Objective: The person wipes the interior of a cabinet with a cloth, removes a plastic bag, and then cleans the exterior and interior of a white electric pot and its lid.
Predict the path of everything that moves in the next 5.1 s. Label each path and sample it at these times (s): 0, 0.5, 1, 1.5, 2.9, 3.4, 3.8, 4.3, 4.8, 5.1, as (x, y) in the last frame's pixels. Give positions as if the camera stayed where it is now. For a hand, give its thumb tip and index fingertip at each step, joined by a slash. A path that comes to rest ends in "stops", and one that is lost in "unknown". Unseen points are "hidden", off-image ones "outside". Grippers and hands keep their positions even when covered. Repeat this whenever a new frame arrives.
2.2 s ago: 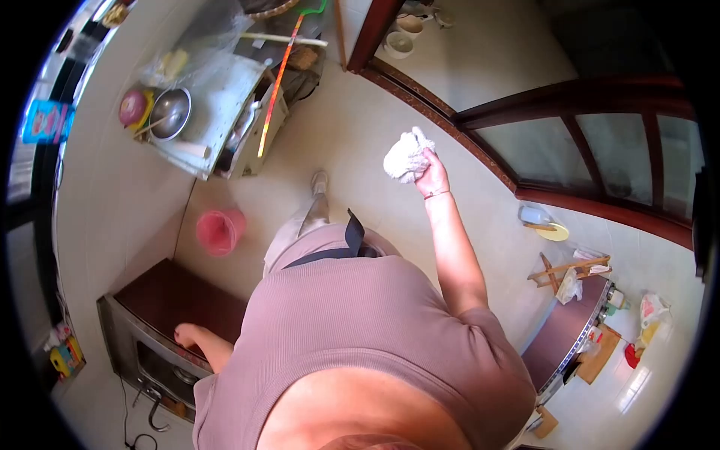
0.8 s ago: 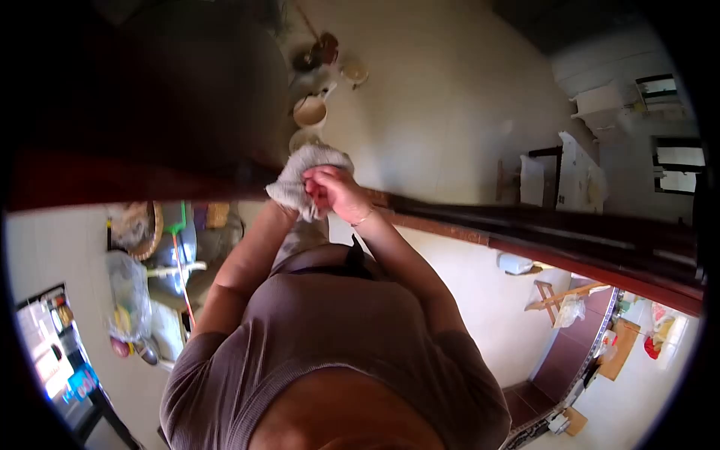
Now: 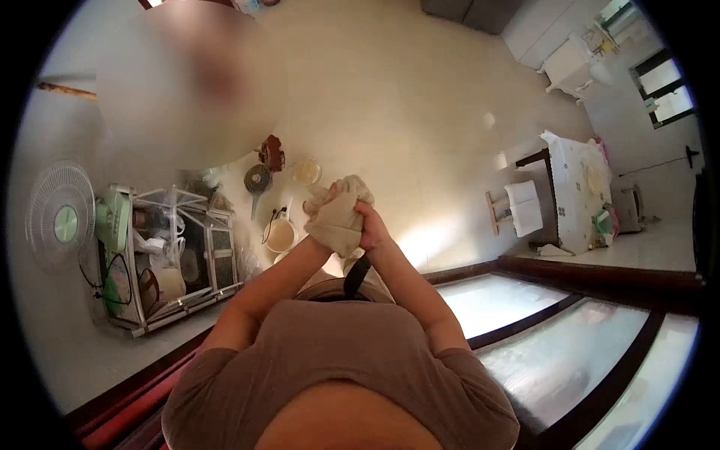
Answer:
off-white cloth: (336, 216) (396, 170) (422, 135) (426, 130) (402, 161) (343, 163) (311, 142) (297, 180) (309, 215) (330, 212)
small wooden folding stool: (516, 209) (516, 209) (516, 209) (516, 209) (482, 201) (440, 185) (405, 175) (379, 193) (354, 209) (354, 211)
left hand: (355, 202)/(357, 200) (414, 170)/(416, 163) (439, 137)/(436, 133) (420, 121)/(428, 118) (406, 162)/(400, 156) (348, 157)/(341, 159) (316, 134)/(311, 139) (308, 170)/(300, 168) (316, 202)/(310, 202) (333, 202)/(327, 202)
right hand: (357, 197)/(341, 193) (411, 159)/(406, 158) (426, 141)/(425, 139) (474, 185)/(471, 183) (475, 200)/(477, 200) (433, 181)/(433, 183) (405, 177)/(406, 180) (381, 173)/(385, 177) (364, 175)/(366, 181) (358, 149)/(364, 151)

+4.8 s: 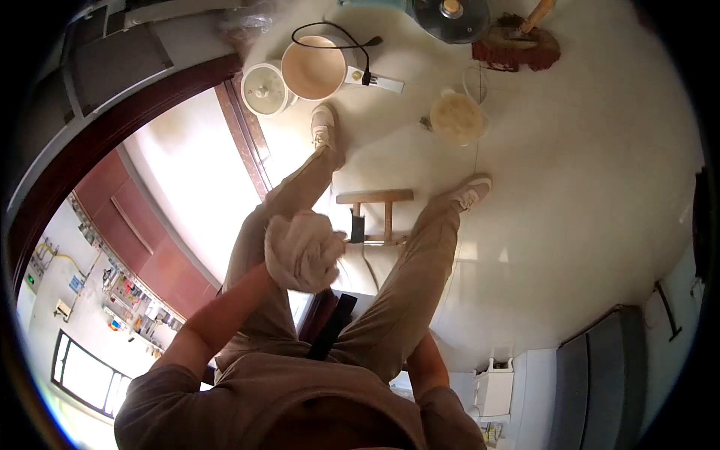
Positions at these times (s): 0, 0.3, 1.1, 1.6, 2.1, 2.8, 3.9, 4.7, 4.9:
off-white cloth: (303, 251) (299, 310) (340, 150) (339, 208) (284, 242) (253, 159) (235, 153) (293, 176) (328, 185)
left hand: (332, 265)/(341, 240) (324, 306)/(327, 292) (368, 164)/(373, 146) (352, 223)/(349, 212) (302, 253)/(298, 247) (264, 172)/(259, 166) (255, 172)/(248, 161) (289, 196)/(288, 185) (289, 183)/(294, 158)
right hand: (412, 281)/(403, 275) (441, 318)/(439, 313) (428, 222)/(424, 214) (415, 208)/(413, 194) (358, 218)/(357, 211) (136, 44)/outside unknown

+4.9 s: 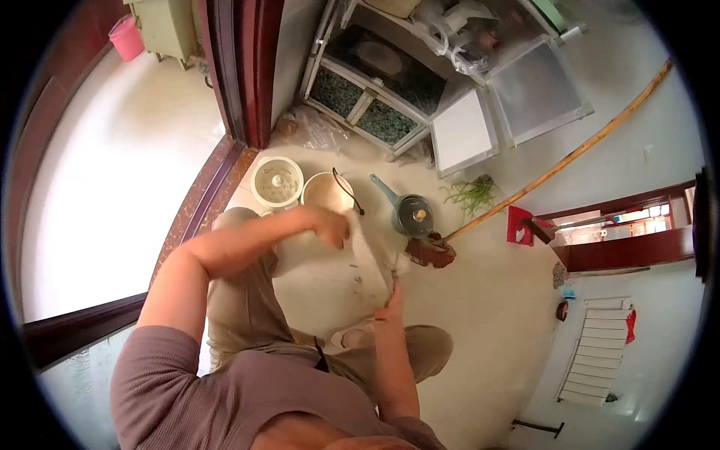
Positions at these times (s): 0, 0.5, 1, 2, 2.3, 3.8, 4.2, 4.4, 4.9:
off-white cloth: (370, 261) (370, 318) (386, 334) (423, 365) (413, 359) (403, 189) (404, 193) (409, 193) (411, 194)
metal-framed cabinet door: (325, 32) (317, 61) hidden hidden hidden (299, 45) stops
left hand: (343, 242)/(349, 231) (354, 28)/(339, 16) unknown
right hand: (387, 278)/(379, 264) (391, 322)/(379, 310) unknown

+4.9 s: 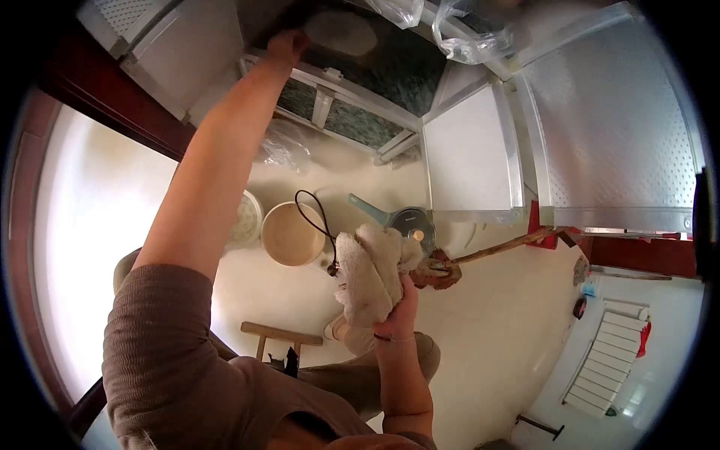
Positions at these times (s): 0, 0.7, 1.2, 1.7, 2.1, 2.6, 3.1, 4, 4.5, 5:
off-white cloth: (374, 270) (378, 273) (368, 279) (371, 188) (397, 92) (340, 36) (415, 76) (425, 80) (351, 16) (390, 48)
clear plastic bag with white round sheets: (340, 33) (341, 50) (271, 197) (236, 234) (266, 217) (277, 216) (270, 210) (266, 205) (266, 185) (277, 196)
left hand: (296, 28)/(298, 28) (296, 37)/(294, 39) (219, 165)/(221, 166) (244, 200)/(245, 197) (257, 205)/(257, 206) (264, 210)/(263, 210) (255, 206)/(257, 209) (249, 209)/(249, 210) (248, 194)/(248, 196) (260, 200)/(260, 201)
right hand: (397, 268)/(377, 252) (406, 266)/(387, 246) (394, 265)/(375, 253) (389, 171)/(383, 163) (398, 78)/(412, 80) (331, 44)/(344, 30) (397, 67)/(416, 69) (422, 61)/(440, 55) (335, 9)/(344, 6) (379, 40)/(378, 32)

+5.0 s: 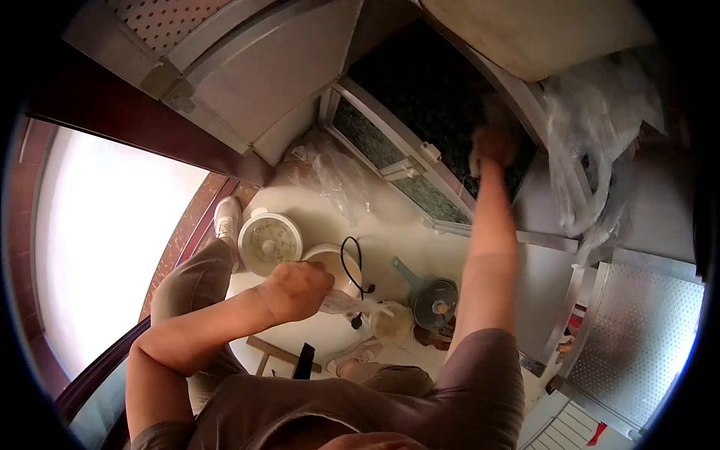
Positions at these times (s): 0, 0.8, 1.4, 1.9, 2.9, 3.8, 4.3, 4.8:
off-white cloth: (494, 133) (441, 100) (394, 76) (389, 78) (380, 81) (475, 184) (522, 150) (516, 165)
clear plastic bag with white round sheets: (347, 304) (331, 282) (339, 294) (336, 284) (327, 301) (348, 325) (354, 314) (360, 314)
left hand: (322, 289)/(321, 286) (302, 268)/(299, 266) (311, 280)/(309, 279) (301, 270)/(303, 268) (307, 281)/(304, 282) (334, 304)/(334, 300) (331, 296)/(331, 294) (338, 297)/(336, 294)
right hand: (486, 119)/(488, 107) (418, 39)/(419, 29) (374, 76)/(363, 67) (449, 50)/(452, 42) (353, 69)/(360, 53) (488, 193)/(493, 186) (545, 142)/(555, 144) (526, 160)/(535, 159)

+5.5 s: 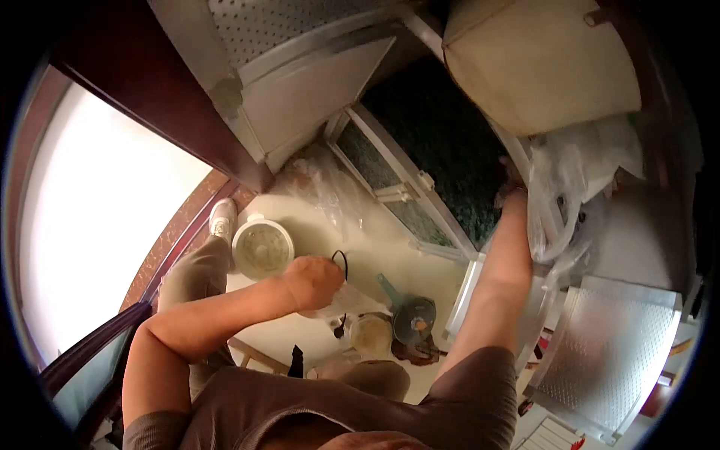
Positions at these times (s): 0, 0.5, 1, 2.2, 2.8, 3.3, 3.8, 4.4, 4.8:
off-white cloth: (509, 186) (469, 136) (407, 75) (269, 143) (268, 181) (508, 282) (472, 291) (448, 295) (470, 238)
clear plastic bag with white round sheets: (350, 304) (338, 285) (341, 288) (328, 329) (326, 337) (326, 344) (333, 342) (326, 340) (330, 337)
left hand: (330, 285)/(328, 282) (319, 267)/(319, 265) (321, 270)/(318, 267) (310, 312)/(308, 310) (315, 313)/(313, 311) (320, 322)/(320, 319) (329, 318)/(330, 316) (322, 316)/(324, 313) (323, 313)/(324, 309)
right hand: (506, 160)/(514, 159) (466, 87)/(475, 85) (385, 68)/(394, 59) (238, 176)/(239, 152) (271, 175)/(279, 169) (511, 276)/(518, 274) (500, 305)/(496, 297) (468, 311)/(470, 299) (495, 253)/(497, 242)

